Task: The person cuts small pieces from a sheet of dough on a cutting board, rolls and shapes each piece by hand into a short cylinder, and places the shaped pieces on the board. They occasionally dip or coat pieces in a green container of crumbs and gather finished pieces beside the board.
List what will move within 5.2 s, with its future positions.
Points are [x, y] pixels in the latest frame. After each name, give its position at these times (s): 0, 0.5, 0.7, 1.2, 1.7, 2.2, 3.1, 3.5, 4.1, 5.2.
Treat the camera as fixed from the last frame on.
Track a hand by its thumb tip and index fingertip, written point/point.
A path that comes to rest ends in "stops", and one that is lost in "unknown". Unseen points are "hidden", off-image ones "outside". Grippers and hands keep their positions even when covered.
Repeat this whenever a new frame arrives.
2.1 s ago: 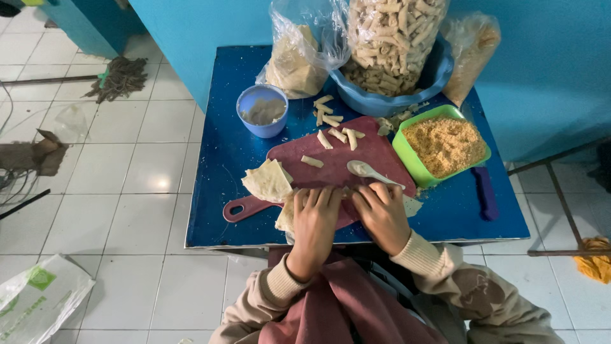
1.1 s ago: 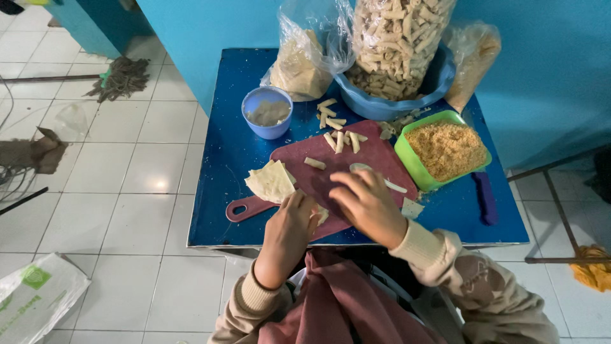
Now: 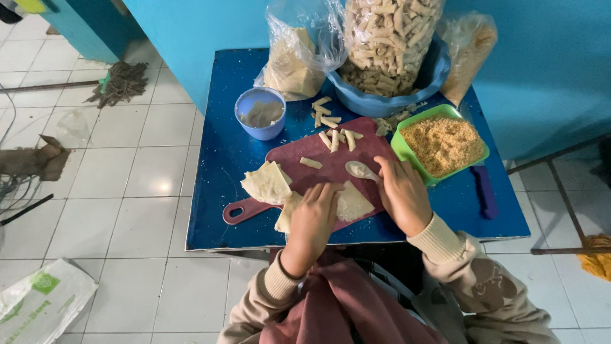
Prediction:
white plastic spoon: [367, 173] [367, 172] [365, 171] [367, 173] [367, 173] [367, 173] [366, 171] [363, 183] [368, 158] [370, 170]
pale dough wrapper piece: hidden hidden hidden hidden hidden [318, 183] [298, 204] stops
left hand: [337, 197]/[339, 190] [354, 218]/[353, 209] [351, 213]/[351, 208] [347, 216]/[347, 209] [348, 206]/[344, 200] [311, 180]/[305, 175] [338, 212]/[342, 198] [336, 214]/[342, 201] [342, 213]/[343, 202] [338, 207]/[331, 203]
right hand: [383, 184]/[377, 159] [378, 189]/[373, 167] [374, 191]/[369, 173] [372, 201]/[365, 187] [362, 227]/[354, 214] [359, 227]/[350, 209] [372, 181]/[369, 161] [376, 196]/[359, 186] [379, 173]/[374, 167] [431, 147]/[434, 148]

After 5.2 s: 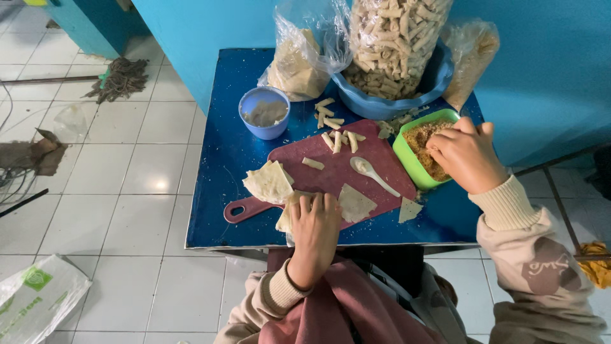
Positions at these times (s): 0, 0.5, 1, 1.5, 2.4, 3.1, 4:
left hand: [338, 208]/[331, 204] [342, 209]/[335, 197] [350, 219]/[334, 202] [343, 214]/[332, 196] [347, 210]/[346, 202] [350, 211]/[346, 197] [343, 209]/[340, 204]
right hand: [430, 152]/[434, 152] [411, 161]/[413, 158] [353, 215]/[347, 206] [350, 208]/[350, 199] [362, 205]/[367, 197] [358, 211]/[355, 203] [352, 225]/[353, 208]

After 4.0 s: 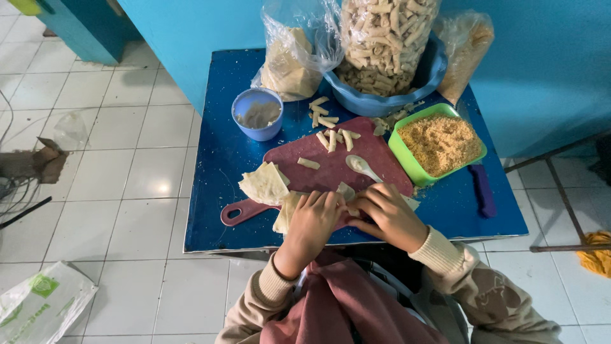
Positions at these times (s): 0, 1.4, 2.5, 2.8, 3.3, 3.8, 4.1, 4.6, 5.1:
white plastic spoon: [367, 170] [367, 170] [367, 170] [367, 170] [364, 171] [353, 182] [356, 176] [357, 176] [368, 164]
pale dough wrapper piece: [346, 196] [345, 194] [341, 185] [324, 159] [292, 110] stops
pale dough wrapper piece: [300, 207] [300, 207] [300, 207] [310, 207] [347, 203] [349, 202] [348, 199] stops
left hand: [343, 207]/[339, 202] [340, 206]/[344, 187] [297, 203]/[299, 183] [297, 197]/[293, 187] [336, 197]/[339, 184] [340, 207]/[339, 195] [338, 208]/[339, 197] [341, 207]/[343, 198] [333, 206]/[333, 195]
right hand: [353, 223]/[353, 206] [356, 207]/[349, 196] [352, 193]/[345, 175] [356, 147]/[354, 120] [387, 183]/[375, 162] [373, 195]/[358, 183] [362, 189]/[359, 178] [361, 190]/[362, 179] [379, 182]/[374, 175]

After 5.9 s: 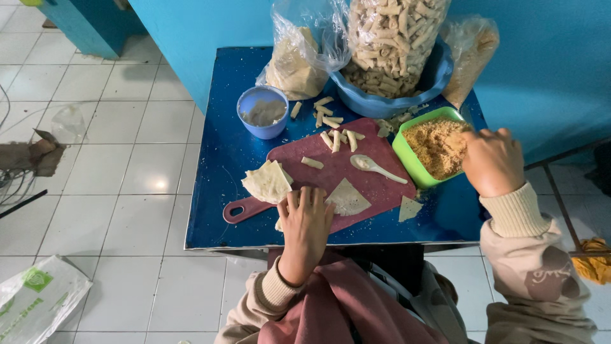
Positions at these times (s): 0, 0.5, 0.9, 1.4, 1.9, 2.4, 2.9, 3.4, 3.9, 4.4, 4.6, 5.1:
left hand: [332, 206]/[323, 193] [334, 206]/[324, 193] [332, 207]/[321, 195] [340, 205]/[329, 199] [341, 212]/[328, 191] [343, 211]/[327, 188] [345, 210]/[329, 188] [349, 211]/[328, 188] [344, 211]/[328, 188] [337, 204]/[335, 193] [341, 207]/[343, 202] [345, 209]/[339, 198]
right hand: [475, 150]/[467, 142] [479, 137]/[467, 129] [454, 141]/[452, 133] [455, 134]/[458, 141] [350, 200]/[352, 193] [345, 206]/[347, 197] [432, 141]/[434, 135] [414, 160]/[415, 158] [347, 208]/[347, 200] [364, 206]/[365, 199] [363, 208]/[365, 195] [353, 215]/[351, 200]

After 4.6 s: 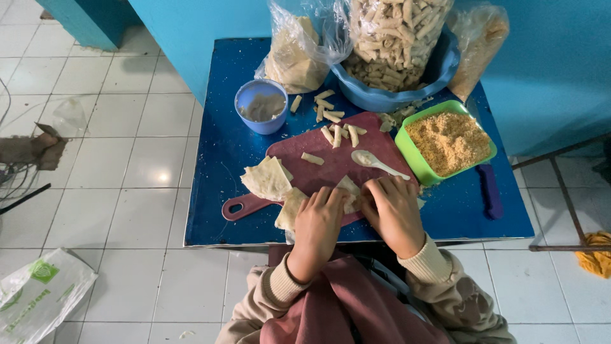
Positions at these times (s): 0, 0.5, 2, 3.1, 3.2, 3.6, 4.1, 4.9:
pale dough wrapper piece: [349, 195] [347, 191] [346, 188] [339, 187] [338, 185] [341, 174] [345, 159] [345, 159]
thin stack of dough wrappers: [289, 210] [289, 210] [289, 210] [289, 210] [289, 210] [314, 212] [310, 210] [303, 220]
left hand: [343, 202]/[345, 197] [347, 203]/[340, 193] [345, 198]/[343, 184] [318, 200]/[325, 172] [305, 198]/[311, 171] [320, 213]/[314, 202] [310, 216]/[308, 205] [301, 200]/[305, 196]
right hand: [365, 202]/[367, 190] [355, 210]/[353, 195] [353, 204]/[352, 192] [354, 202]/[344, 179] [352, 196]/[343, 174] [346, 161]/[342, 140] [340, 200]/[326, 184] [330, 223]/[314, 212]

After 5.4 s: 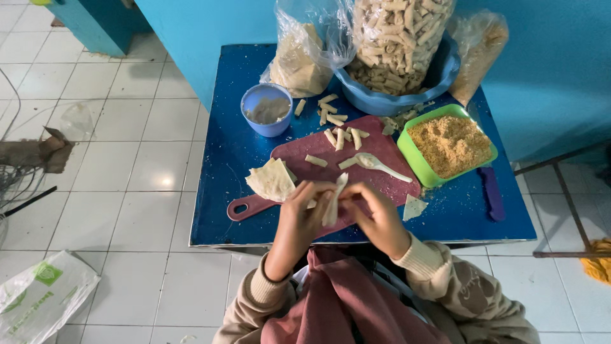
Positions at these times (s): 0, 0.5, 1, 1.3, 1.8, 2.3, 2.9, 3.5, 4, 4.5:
white plastic spoon: [377, 165] [377, 165] [377, 165] [377, 165] [379, 158] [373, 169] [365, 181] [382, 154] [377, 167] [377, 167]
pale dough wrapper piece: [347, 163] [347, 163] [347, 163] [347, 163] [347, 163] [340, 156] [334, 152] stops
pale dough wrapper piece: [335, 197] [360, 192] [356, 187] [360, 195] [366, 197] [360, 200] stops
thin stack of dough wrappers: [330, 204] [334, 194] [311, 206] [291, 210] stops
left hand: [331, 198]/[334, 187] [322, 198]/[328, 181] [307, 220]/[315, 216] [339, 217]/[345, 202] [357, 210]/[355, 195] [332, 171]/[328, 148] [330, 177]/[335, 148] [337, 212]/[340, 201] [344, 210]/[335, 201] [339, 206]/[339, 201]
right hand: [344, 205]/[341, 195] [358, 193]/[363, 173] [370, 196]/[362, 178] [386, 209]/[379, 191] [390, 166]/[388, 151] [392, 181]/[377, 168] [374, 190]/[358, 182] [390, 174]/[382, 164] [432, 145]/[433, 141] [440, 138]/[443, 140]

